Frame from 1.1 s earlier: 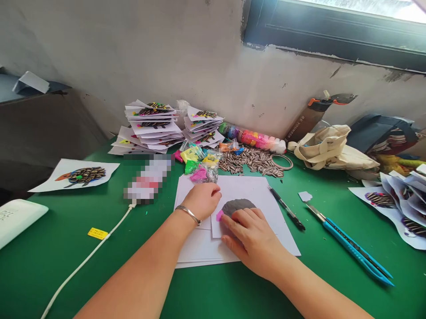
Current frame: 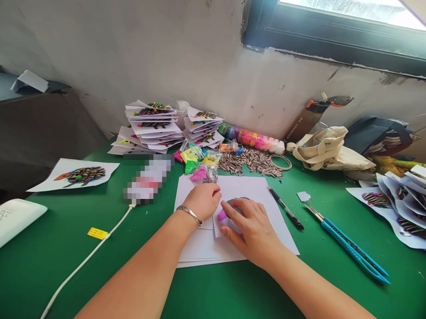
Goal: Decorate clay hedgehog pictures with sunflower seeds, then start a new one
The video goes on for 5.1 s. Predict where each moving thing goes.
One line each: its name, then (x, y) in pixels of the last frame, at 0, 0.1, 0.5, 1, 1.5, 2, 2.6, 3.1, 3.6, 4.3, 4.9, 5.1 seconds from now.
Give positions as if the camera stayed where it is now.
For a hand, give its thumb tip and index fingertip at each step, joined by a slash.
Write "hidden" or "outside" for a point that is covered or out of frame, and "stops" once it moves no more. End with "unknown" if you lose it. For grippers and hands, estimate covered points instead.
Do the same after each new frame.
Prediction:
left hand: (219, 193)/(222, 193) (219, 193)/(222, 193) (219, 193)/(222, 193) (219, 194)/(221, 200) (220, 198)/(220, 203) (221, 200)/(219, 203) (220, 200)/(219, 203) (221, 200)/(219, 203) (220, 197)/(221, 203) (222, 194)/(223, 197) (224, 197)/(229, 198) (223, 196)/(228, 198)
right hand: (225, 227)/(221, 208) (224, 228)/(221, 213) (222, 231)/(219, 218) (231, 226)/(226, 213) (235, 228)/(228, 219) (235, 226)/(229, 220) (236, 228)/(228, 216) (234, 229)/(228, 213) (261, 198)/(252, 188) (259, 206)/(249, 202) (236, 228)/(228, 215) (232, 229)/(224, 216)

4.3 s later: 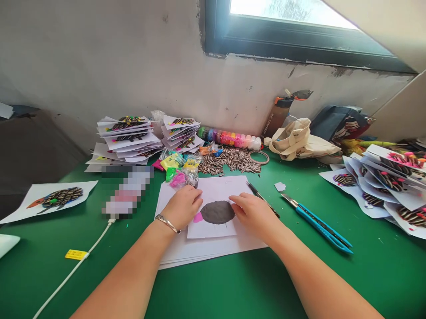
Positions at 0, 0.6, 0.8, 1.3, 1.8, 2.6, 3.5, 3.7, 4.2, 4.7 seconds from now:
right hand: (236, 204)/(228, 201) (213, 228)/(204, 218) (209, 230)/(201, 219) (209, 228)/(200, 217) (205, 231)/(198, 221) (223, 176)/(223, 180) (204, 214)/(200, 222) (203, 216)/(197, 224) stops

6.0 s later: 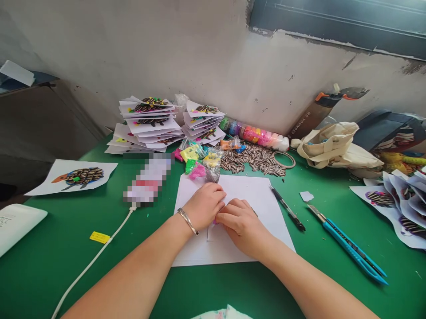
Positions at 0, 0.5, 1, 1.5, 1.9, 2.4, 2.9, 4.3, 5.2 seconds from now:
right hand: (225, 218)/(219, 224) (225, 219)/(218, 224) (226, 218)/(218, 221) (225, 217)/(217, 221) (225, 217)/(217, 221) (225, 217)/(219, 222) (225, 217)/(218, 223) (223, 241)/(215, 224) (226, 239)/(218, 227)

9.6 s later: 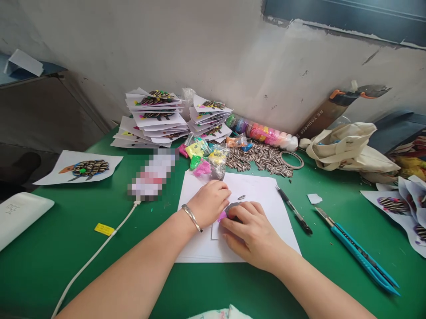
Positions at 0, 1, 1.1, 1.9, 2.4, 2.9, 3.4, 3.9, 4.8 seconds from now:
right hand: (228, 234)/(221, 228) (231, 232)/(222, 218) (232, 233)/(222, 219) (232, 233)/(223, 220) (232, 238)/(224, 226) (228, 234)/(222, 229) (245, 202)/(236, 202) (246, 194)/(238, 196) (249, 184)/(245, 185)

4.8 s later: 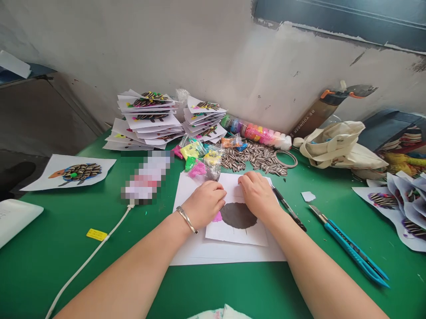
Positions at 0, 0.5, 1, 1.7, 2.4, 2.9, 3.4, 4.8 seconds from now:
right hand: (244, 184)/(241, 185) (227, 215)/(220, 220) (223, 219)/(215, 224) (225, 220)/(219, 225) (226, 218)/(220, 223) (226, 218)/(218, 222) (226, 218)/(219, 222) (228, 216)/(220, 221)

